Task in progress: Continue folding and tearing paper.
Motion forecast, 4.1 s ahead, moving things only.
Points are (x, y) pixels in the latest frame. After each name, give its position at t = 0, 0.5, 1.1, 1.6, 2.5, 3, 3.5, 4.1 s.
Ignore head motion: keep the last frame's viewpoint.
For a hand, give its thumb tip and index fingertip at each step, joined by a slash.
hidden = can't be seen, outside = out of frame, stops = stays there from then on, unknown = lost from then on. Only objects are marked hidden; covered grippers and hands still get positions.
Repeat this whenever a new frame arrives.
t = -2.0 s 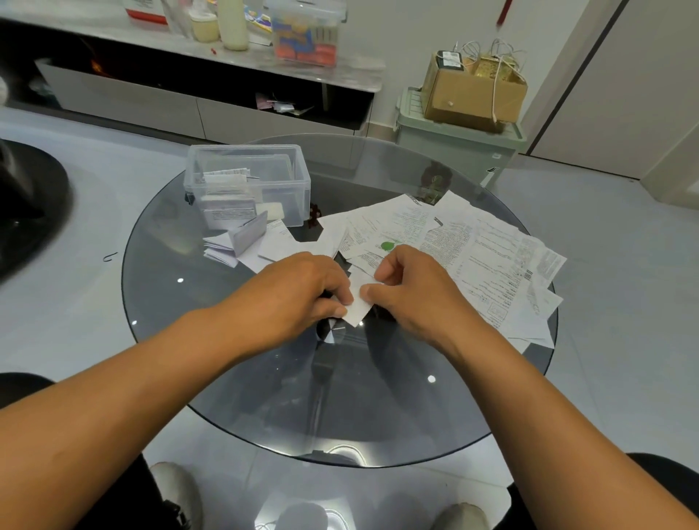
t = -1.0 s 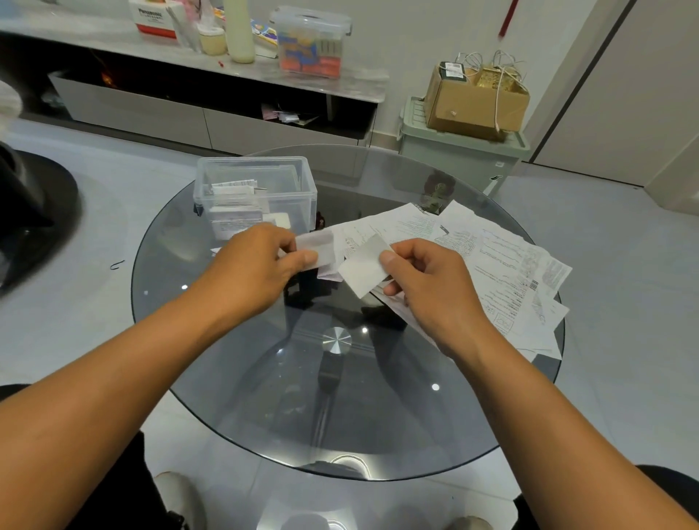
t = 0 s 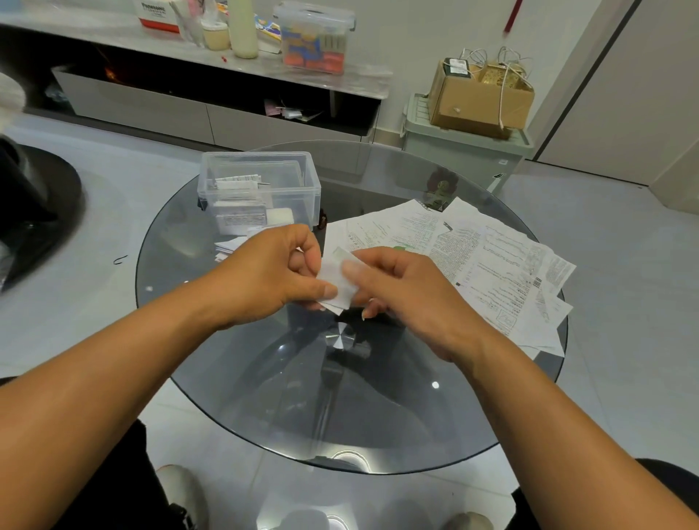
bunch of folded white papers: (339, 280) (378, 272) (388, 260) (365, 269) (354, 267) (359, 276) (361, 267) (346, 273)
folded white paper: (333, 263) (335, 264) (341, 281) (338, 305) hidden hidden hidden hidden
folded white paper: (266, 239) (266, 239) (266, 239) (266, 239) (266, 239) (275, 216) (297, 222) hidden
left hand: (333, 292)/(315, 272) (358, 293)/(347, 247) (346, 333)/(348, 293) (338, 307)/(331, 285) (333, 254)/(337, 257) (289, 217)/(289, 204) (281, 218)/(289, 225) (328, 273)/(327, 290)
right hand: (347, 264)/(343, 269) (374, 275)/(383, 293) (387, 254)/(381, 249) (358, 277)/(368, 278) (363, 258)/(370, 272) (355, 272)/(364, 275) (355, 268)/(360, 273) (343, 280)/(353, 241)

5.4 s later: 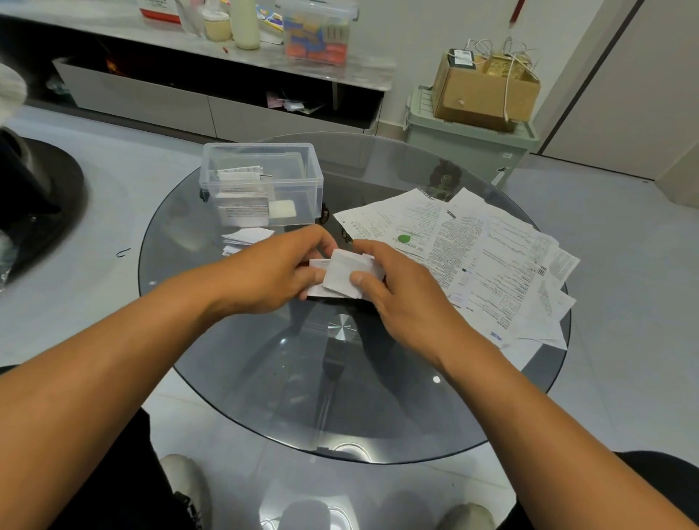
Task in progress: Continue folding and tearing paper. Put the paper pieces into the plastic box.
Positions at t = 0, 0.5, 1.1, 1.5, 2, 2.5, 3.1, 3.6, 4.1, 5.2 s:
clear plastic box: (262, 182) (262, 182) (262, 182) (262, 182) (262, 182) (262, 182) (262, 182) (263, 194) (289, 278) (293, 278)
bunch of folded white papers: (349, 273) (332, 276) (337, 269) (344, 259) (350, 261) (333, 268) (342, 268) (374, 187) (313, 183) (289, 226)
folded white paper: (245, 239) (245, 239) (260, 240) (268, 241) (302, 269) hidden hidden hidden hidden hidden
left hand: (324, 269)/(338, 261) (334, 297)/(331, 255) (316, 229)/(308, 221) (285, 251)/(270, 248) (307, 290)/(294, 269) (317, 281)/(331, 273) (342, 271)/(334, 239) (244, 210)/(260, 200) (295, 323)/(289, 261) (276, 296)/(297, 265)
right hand: (357, 273)/(351, 247) (345, 280)/(348, 277) (349, 276)/(355, 279) (353, 266)/(360, 275) (361, 256)/(355, 260) (354, 265)/(344, 246) (345, 275)/(357, 289) (379, 195)/(377, 200) (319, 191)/(327, 197) (309, 232)/(311, 238)

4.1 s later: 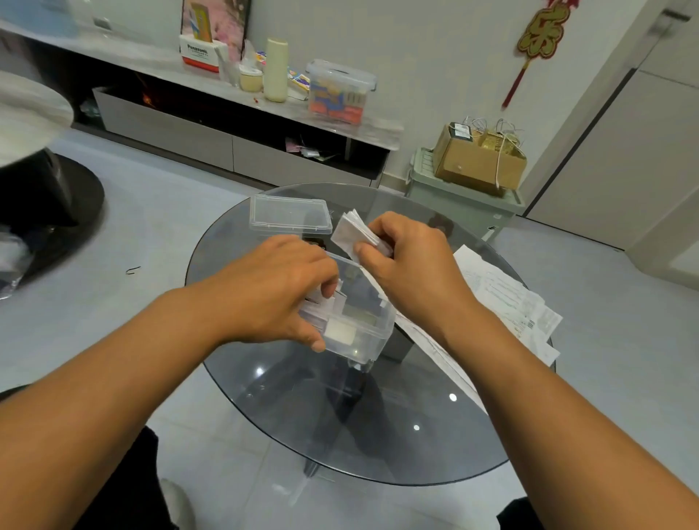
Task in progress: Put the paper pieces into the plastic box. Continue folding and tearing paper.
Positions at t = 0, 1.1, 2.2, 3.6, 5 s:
clear plastic box: (344, 311) (333, 311) (337, 307) (299, 237) (300, 235)
bunch of folded white papers: (356, 235) (323, 265) hidden hidden hidden
receipt with green dot: (406, 267) (406, 267) hidden (385, 269) (389, 321)
left hand: (329, 350)/(329, 296) (306, 325)/(326, 299) (303, 314)/(300, 297) (271, 249)/(278, 253) (353, 343)/(356, 343)
right hand: (360, 242)/(367, 247) (341, 272)/(340, 277) (316, 291)/(315, 303) (383, 278)/(389, 259) (398, 368)/(388, 334)

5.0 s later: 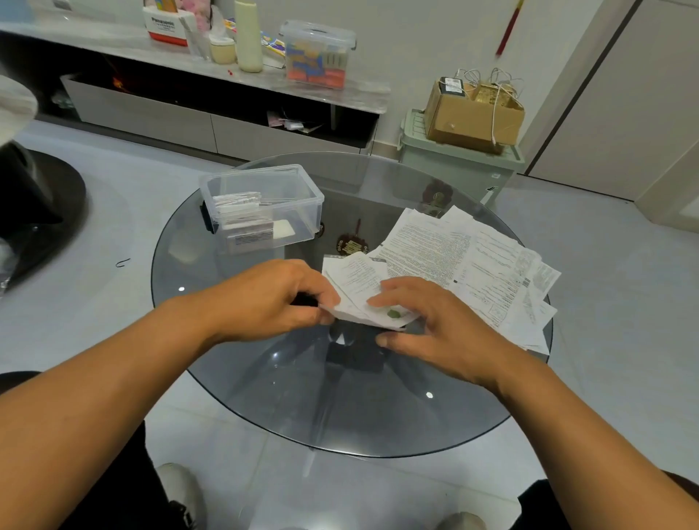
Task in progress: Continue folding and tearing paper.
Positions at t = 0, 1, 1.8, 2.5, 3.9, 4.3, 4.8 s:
long receipt with dark edge: hidden (334, 350) (334, 350) (334, 350) (331, 325) stops
left hand: (331, 316)/(334, 317) (342, 325)/(326, 323) (339, 279)/(345, 265) (350, 289)/(349, 283) (287, 271)/(294, 274) (325, 321)/(342, 295) (328, 326)/(343, 299)
right hand: (381, 339)/(370, 305) (363, 322)/(370, 259) (360, 312)/(365, 294) (366, 292)/(379, 258) (342, 376)/(338, 315) (373, 332)/(351, 309) (367, 333)/(350, 291)

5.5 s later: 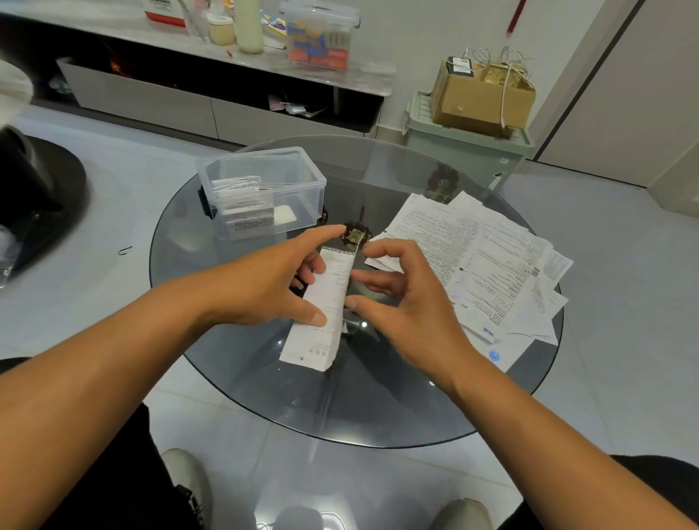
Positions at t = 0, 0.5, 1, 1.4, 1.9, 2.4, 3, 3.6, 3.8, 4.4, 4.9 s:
long receipt with dark edge: (321, 309) (329, 281) (346, 277) (340, 275) (339, 276) (342, 286) (345, 295) (349, 280) (360, 285) (325, 257) (314, 244)
white printed receipt: hidden hidden hidden hidden hidden hidden hidden hidden (382, 246) (395, 261) (395, 269)
left hand: (324, 320)/(345, 229) (327, 285)/(326, 290) (300, 292)/(327, 299) (333, 293)/(324, 274) (330, 298)/(337, 272) (338, 282)/(335, 297) (346, 300)/(342, 288) (348, 290)/(343, 272) (348, 295)/(358, 297) (373, 301)/(314, 268) (357, 288)/(323, 240)
right hand: (345, 300)/(364, 254) (338, 324)/(332, 289) (353, 281)/(359, 285) (339, 295)/(364, 242) (340, 312)/(346, 278) (351, 291)/(349, 307) (340, 309)/(344, 288) (340, 287)/(361, 264) (364, 286)/(370, 272) (393, 274)/(413, 271) (417, 268)/(422, 272)

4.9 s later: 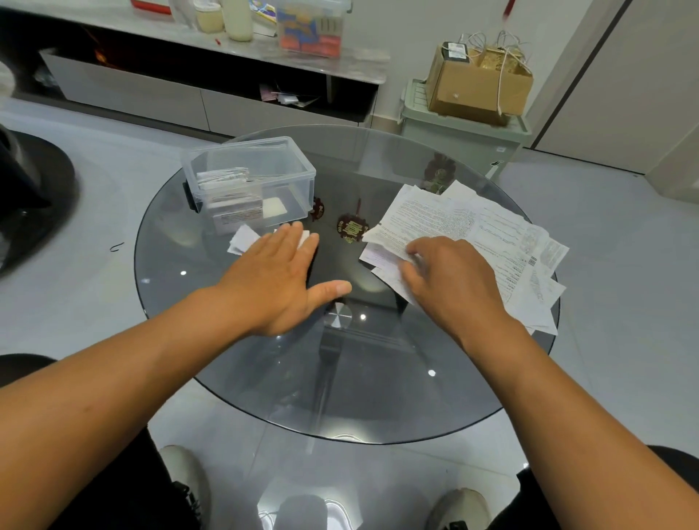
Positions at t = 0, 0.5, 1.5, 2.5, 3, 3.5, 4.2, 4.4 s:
long receipt with dark edge: (303, 236) (286, 230) stops
white printed receipt: (388, 260) (366, 273) (379, 271) (368, 264) (362, 272) (366, 272) (365, 273) (356, 258)
left hand: (348, 281)/(315, 232) (351, 307)/(358, 288) (360, 288)/(351, 209) (364, 305)/(369, 258) (355, 287)/(348, 290) (366, 282)/(364, 239) (356, 284)/(357, 259) (349, 265)/(344, 237)
right hand: (410, 259)/(416, 263) (375, 293)/(376, 290) (399, 265)/(419, 231) (389, 248)/(383, 239) (402, 286)/(373, 256) (371, 279)/(376, 257) (361, 275)/(378, 249) (379, 256)/(376, 218)

